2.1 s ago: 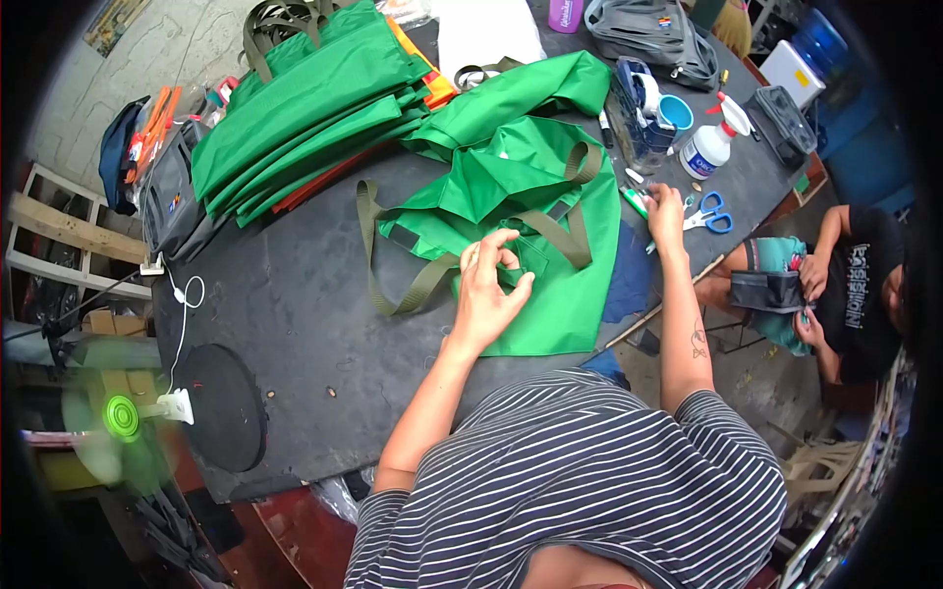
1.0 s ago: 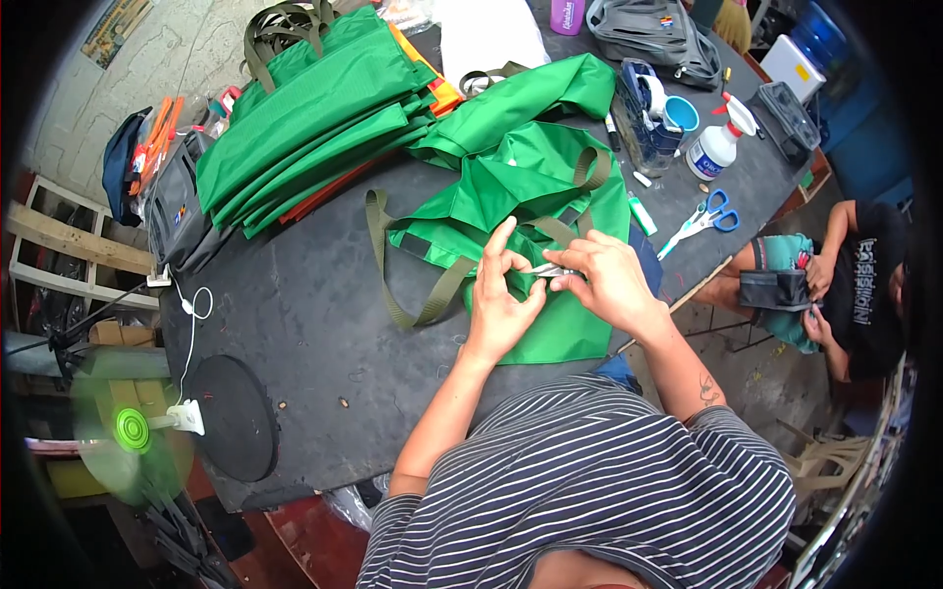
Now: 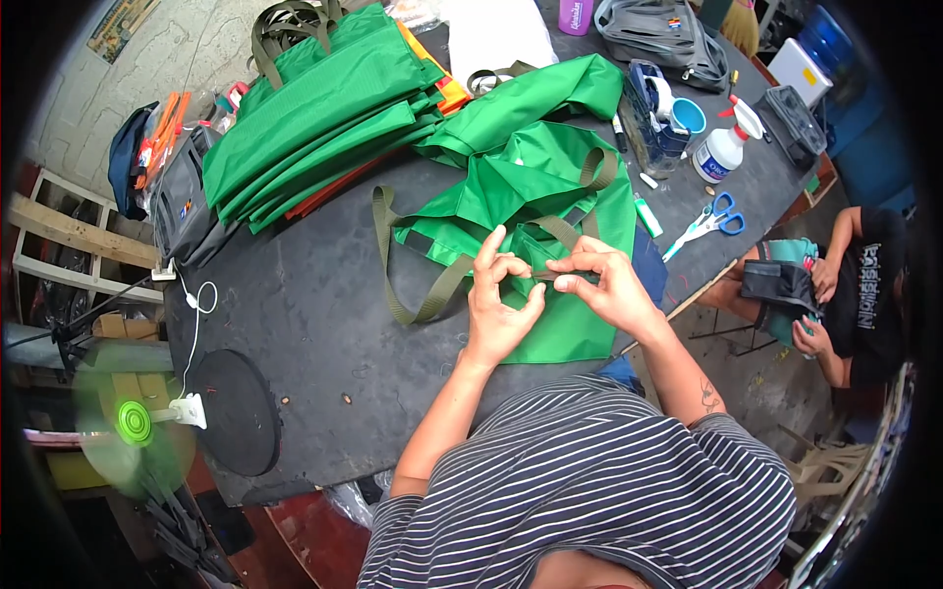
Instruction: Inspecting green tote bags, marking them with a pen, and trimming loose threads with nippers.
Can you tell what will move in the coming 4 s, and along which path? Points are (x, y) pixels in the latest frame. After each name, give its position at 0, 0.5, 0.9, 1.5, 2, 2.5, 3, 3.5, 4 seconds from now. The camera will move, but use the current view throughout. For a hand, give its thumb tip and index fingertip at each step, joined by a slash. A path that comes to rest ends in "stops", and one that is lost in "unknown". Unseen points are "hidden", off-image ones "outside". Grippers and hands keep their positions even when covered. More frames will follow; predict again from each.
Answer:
small metal thread nippers: (557, 275) (580, 260) (586, 259) (575, 272) (577, 272) (587, 269) (591, 267) (574, 255) (573, 256)
left hand: (540, 287)/(497, 228) (542, 292)/(497, 229) (552, 296)/(532, 245) (555, 290)/(538, 247) (556, 291)/(540, 247) (554, 291)/(537, 248) (553, 291)/(535, 249) (526, 298)/(504, 239) (532, 277)/(532, 271)
right hand: (557, 287)/(551, 266) (569, 268)/(564, 253) (564, 281)/(575, 241) (585, 284)/(581, 262) (588, 283)/(583, 260) (584, 282)/(585, 261) (580, 276)/(578, 263) (555, 277)/(562, 241) (564, 277)/(571, 241)

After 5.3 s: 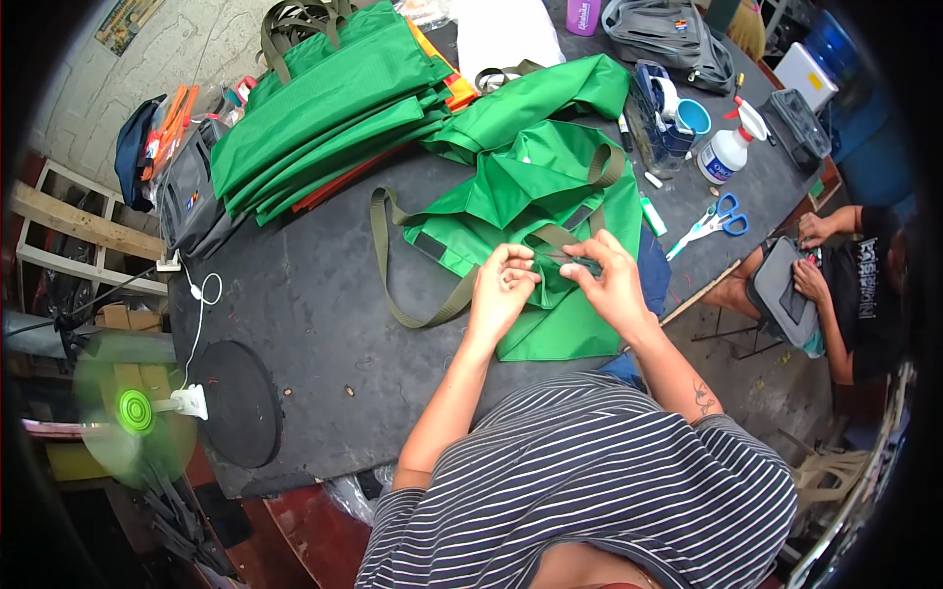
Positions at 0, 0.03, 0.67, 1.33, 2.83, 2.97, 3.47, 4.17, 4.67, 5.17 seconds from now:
green tote bag with olive handles: (536, 231) (536, 231) (537, 230) (539, 231) (534, 215) (533, 215) (522, 243) (522, 243) (522, 243) (557, 224)
small metal thread nippers: (572, 262) (572, 262) (556, 269) (598, 249) (679, 201) stops
green lighter: (653, 216) (653, 216) (653, 216) (653, 216) (562, 260) (560, 260) (613, 219) (660, 210) (665, 215) (671, 221)
left hand: (529, 263)/(529, 262) (531, 267)/(530, 262) (532, 268)/(516, 234) (533, 264)/(517, 229) (512, 234)/(538, 225) (511, 233)/(539, 225) (453, 240)/(479, 230) outside outside (515, 199)/(502, 160)
right hand: (567, 271)/(573, 256) (566, 271)/(573, 255) (553, 277)/(570, 264) (577, 247)/(594, 237) (559, 266)/(569, 247) (558, 268)/(568, 245) (590, 220)/(608, 212) (648, 207)/(665, 207) (624, 169)/(631, 152) (577, 116)/(577, 105)

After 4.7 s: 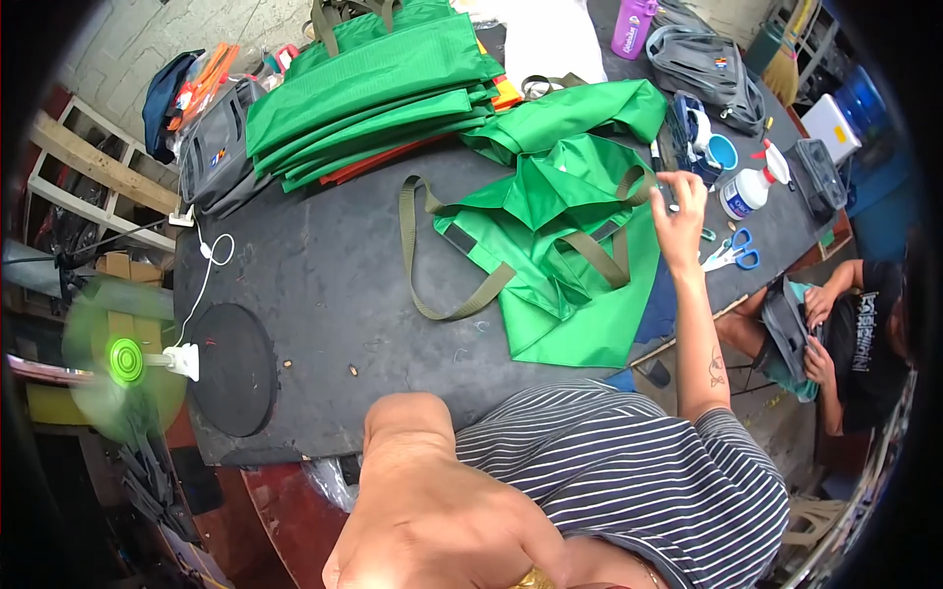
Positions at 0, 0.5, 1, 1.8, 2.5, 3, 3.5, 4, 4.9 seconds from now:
green tote bag with olive handles: (560, 246) (599, 230) (444, 115) (366, 17) hidden (503, 162) (536, 237) outside outside
left hand: outside (574, 197)/(568, 159) outside (71, 107)/(87, 96) unknown
right hand: (654, 191)/(663, 177) (618, 134)/(619, 124) (668, 62)/(647, 58) unknown

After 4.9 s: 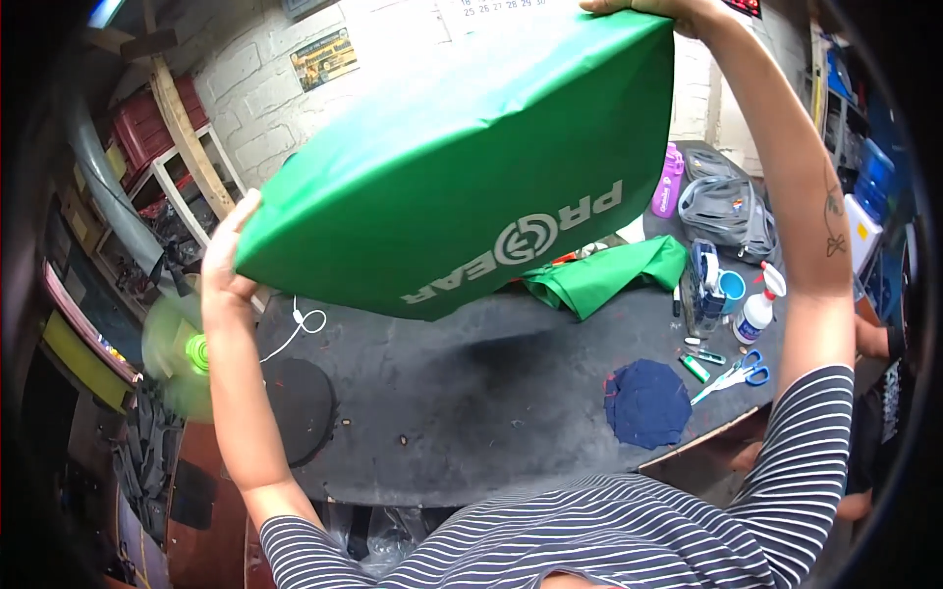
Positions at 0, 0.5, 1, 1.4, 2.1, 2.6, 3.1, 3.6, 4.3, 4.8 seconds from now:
green tote bag with olive handles: (479, 169) (403, 119) (398, 207) (480, 364) (511, 407) (507, 402) (502, 410) (498, 413) (498, 409) (503, 406)
left hand: (255, 194)/(275, 188) (161, 122)/(182, 108) (183, 159)/(196, 150) (328, 459)/(312, 431) (414, 502)/(400, 476) (402, 478)/(400, 471) (418, 492)/(412, 486) (424, 480)/(398, 470) (485, 475)/(469, 448) (503, 466)/(491, 435)
right hand: (587, 10)/outside outside outside (653, 353)/(675, 291) (633, 414)/(627, 386) (624, 398)/(624, 396) (616, 398)/(624, 403) (614, 404)/(620, 393) (555, 441)/(561, 404) (550, 442)/(552, 404)

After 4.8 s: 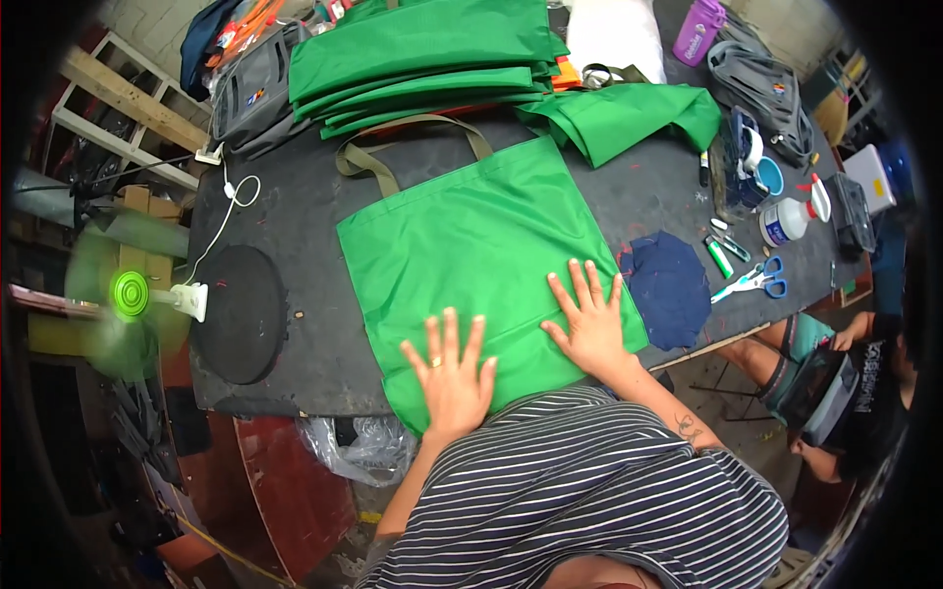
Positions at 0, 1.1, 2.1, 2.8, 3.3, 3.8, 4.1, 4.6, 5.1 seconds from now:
left hand: (491, 359)/(473, 320) (492, 170)/(474, 149) (482, 168)/(456, 163) (461, 194)/(458, 177) (439, 198)/(446, 184) (428, 213)/(444, 200) (437, 202)/(450, 190) (434, 207)/(443, 182) (453, 170)/(466, 129)
right hand: (546, 325)/(549, 277) (504, 351)/(498, 304) unknown

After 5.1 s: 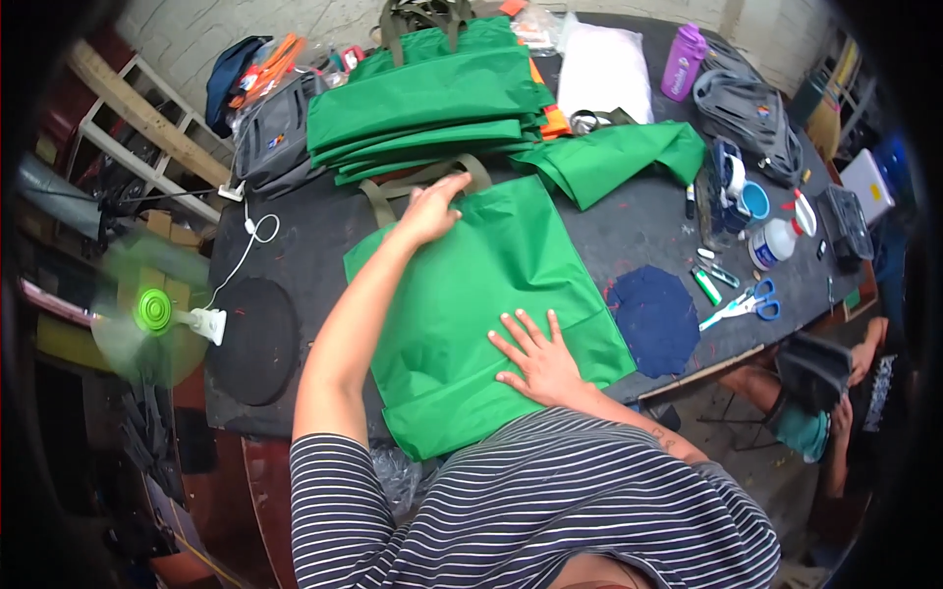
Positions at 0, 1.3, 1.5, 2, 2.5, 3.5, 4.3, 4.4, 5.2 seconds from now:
left hand: (455, 214)/(466, 176) (548, 323)/(535, 286) (497, 298)/(484, 279) (325, 175)/(352, 165) (363, 174)/(336, 168) (395, 131)/(394, 104) (396, 129)/(380, 89) (440, 151)/(437, 114) (364, 117)/(360, 109)
right hand: (499, 375)/(494, 333) (507, 205)/(502, 174) (486, 275)/(488, 234) unknown

